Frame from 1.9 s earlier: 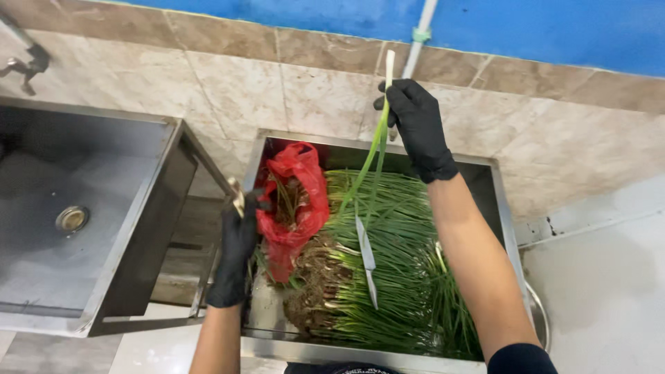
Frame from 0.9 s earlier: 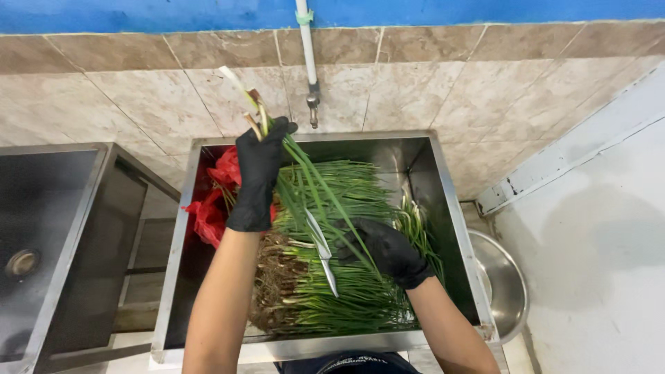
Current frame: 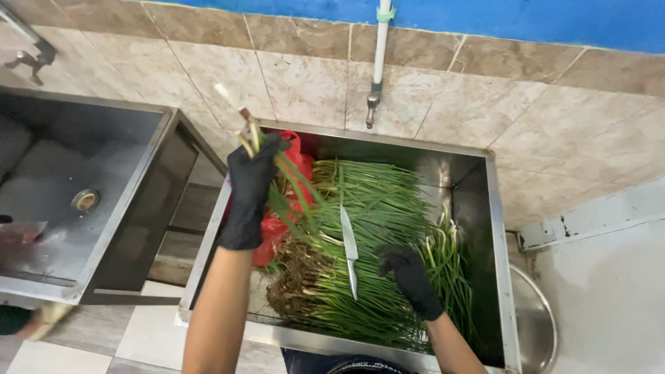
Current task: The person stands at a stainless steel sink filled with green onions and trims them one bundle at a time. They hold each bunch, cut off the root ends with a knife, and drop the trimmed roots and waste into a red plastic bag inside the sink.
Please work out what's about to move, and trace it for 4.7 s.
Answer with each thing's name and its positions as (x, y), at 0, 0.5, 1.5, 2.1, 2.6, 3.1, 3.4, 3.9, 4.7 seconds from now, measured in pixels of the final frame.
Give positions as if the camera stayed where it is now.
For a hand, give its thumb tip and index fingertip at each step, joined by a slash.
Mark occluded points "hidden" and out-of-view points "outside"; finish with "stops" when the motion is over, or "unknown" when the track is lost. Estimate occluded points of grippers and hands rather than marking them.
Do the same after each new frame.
small bunch of green onions: (279, 166) (321, 244) (249, 295) (348, 282) (321, 254) (264, 222) (259, 220) (223, 234) (230, 192)
single peeled green onion: (279, 161) (322, 224) (447, 266) hidden hidden hidden hidden hidden hidden
left hand: (272, 144)/(277, 140) (326, 219)/(332, 216) (246, 273)/(254, 279) (348, 261)/(362, 262) (321, 235)/(335, 235) (273, 204)/(280, 207) (262, 204)/(266, 199) (200, 216)/(215, 215) (228, 180)/(238, 172)
right hand: (390, 259)/(382, 254) (363, 276)/(359, 251) (435, 277)/(441, 270) (368, 251)/(361, 248) (330, 214)/(320, 212) (290, 189)/(289, 186) (276, 194)/(277, 193) (324, 124)/(318, 126) (233, 193)/(231, 185)

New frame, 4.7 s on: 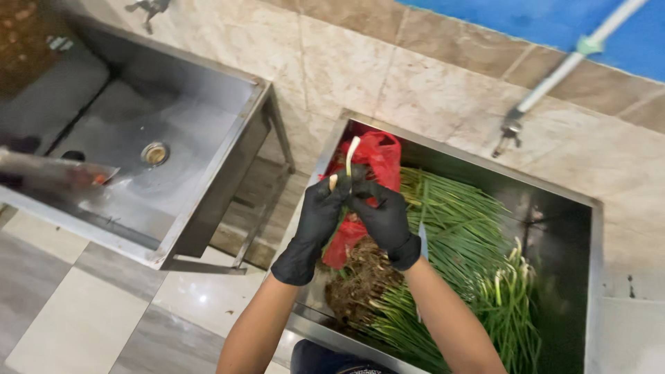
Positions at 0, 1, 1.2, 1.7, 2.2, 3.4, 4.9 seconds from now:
small bunch of green onions: (345, 197) (458, 177) (460, 180) (426, 180) (259, 207) (468, 240) (409, 211)
left hand: (347, 184)/(355, 176) (466, 132)/(462, 135) (461, 129)/(460, 130) (429, 138)/(427, 141) (240, 183)/(246, 178) (475, 186)/(493, 184) (414, 205)/(411, 214)
right hand: (350, 200)/(348, 190) (474, 244)/(452, 231) (470, 263)/(451, 250) (451, 252)/(438, 261) (364, 188)/(365, 182) (466, 264)/(463, 237) (476, 188)/(462, 190)

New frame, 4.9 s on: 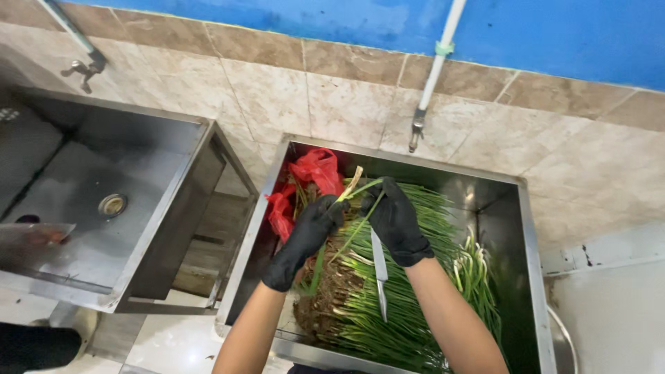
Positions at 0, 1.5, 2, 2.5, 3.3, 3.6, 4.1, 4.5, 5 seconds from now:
steel kitchen knife: (379, 268) (379, 268) (379, 268) (390, 273) (444, 283) (436, 269) (341, 245) (292, 242) (293, 234)
small bunch of green onions: (338, 213) (367, 235) hidden hidden hidden hidden hidden hidden hidden
thick bunch of green onions: hidden hidden hidden (342, 294) (346, 260) (312, 256) (322, 278) (297, 296) (300, 296)
left hand: (340, 206)/(342, 216) (354, 230)/(362, 220) (301, 344)/(303, 335) (329, 291)/(324, 276) (317, 265)/(319, 243) (303, 246)/(303, 238) (339, 253)/(333, 240) (320, 252)/(321, 251) (334, 250)/(337, 247)
right hand: (390, 181)/(379, 185) (392, 279)/(392, 265) (439, 311)/(440, 302) (386, 303)/(397, 289) (444, 329)/(445, 312) (438, 320)/(435, 305) (370, 280)/(371, 270) (321, 262)/(330, 252) (323, 255)/(330, 257)

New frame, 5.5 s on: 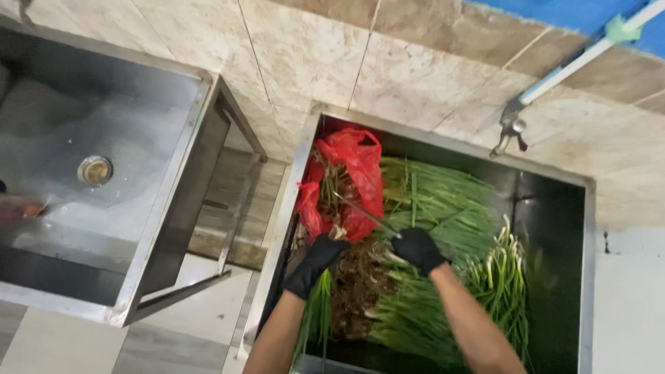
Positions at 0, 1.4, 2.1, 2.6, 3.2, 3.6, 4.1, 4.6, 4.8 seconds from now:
steel kitchen knife: (372, 218) (420, 230) stops
thick bunch of green onions: (322, 286) (383, 248) (351, 230) (335, 239) (334, 240) (328, 249) (313, 248) (318, 242) (321, 243)
left hand: (349, 242)/(343, 249) (345, 185)/(354, 174) (355, 205)/(363, 203) (352, 221)/(344, 195) (349, 218)/(348, 215) (332, 213)/(335, 218) (326, 216)/(328, 213) (318, 215)/(317, 212) (319, 208)/(321, 207)
right hand: (392, 241)/(400, 242) (365, 216)/(359, 229) (348, 240)/(354, 214) (343, 221)/(347, 215) (353, 202)/(349, 206) (356, 186)/(352, 190) (335, 191)/(329, 189) (335, 192)/(334, 180) (340, 215)/(332, 214)

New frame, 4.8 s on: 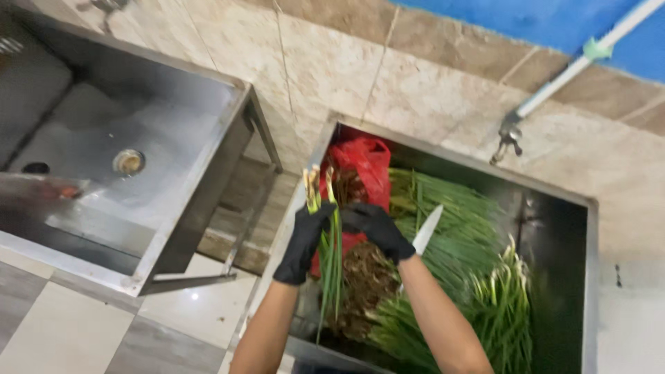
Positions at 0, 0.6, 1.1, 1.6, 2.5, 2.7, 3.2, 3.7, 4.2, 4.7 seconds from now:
thick bunch of green onions: (328, 239) (335, 240) (325, 220) (311, 219) (328, 236) (330, 235) (323, 244) (333, 241) (327, 252) (327, 260)
left hand: (330, 206)/(332, 207) (341, 198)/(342, 202) (319, 184)/(325, 185) (291, 187)/(300, 187) (340, 211)/(340, 205) (343, 211)/(341, 214) (331, 212)/(330, 214) (340, 215)/(339, 207) (322, 216)/(328, 212) (326, 225)/(331, 218)
right hand: (348, 213)/(341, 213) (360, 203)/(352, 208) (363, 233)/(363, 238) (363, 247)/(357, 246) (350, 202)/(348, 197) (349, 202)/(349, 197) (352, 189)/(353, 176) (348, 191)/(345, 193) (352, 180)/(363, 164) (358, 168)/(354, 173)

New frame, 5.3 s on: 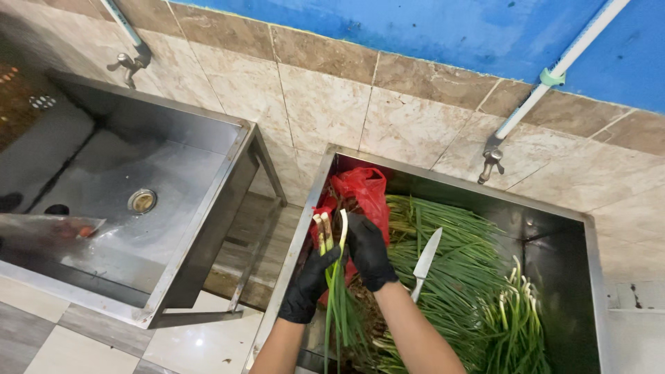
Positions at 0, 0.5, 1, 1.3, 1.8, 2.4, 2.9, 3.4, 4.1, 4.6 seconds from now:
thick bunch of green onions: (336, 280) (344, 273) (358, 288) (366, 287) (310, 263) (350, 257) (313, 266) (326, 263) (332, 228) (326, 233)
left hand: (338, 248)/(343, 247) (352, 246)/(352, 247) (362, 250)/(376, 256) (376, 259)/(382, 263) (310, 236)/(322, 228) (364, 228)/(365, 228) (301, 231)/(313, 232) (314, 204)/(318, 213) (314, 188)/(318, 195) (311, 189)/(315, 192)
right hand: (353, 221)/(344, 218) (358, 242)/(350, 238) (489, 278)/(488, 271) (386, 246)/(387, 245) (392, 221)/(383, 213) (377, 203)/(375, 210) (383, 169)/(373, 172) (334, 248)/(323, 231) (404, 269)/(381, 270) (402, 306)/(397, 302)

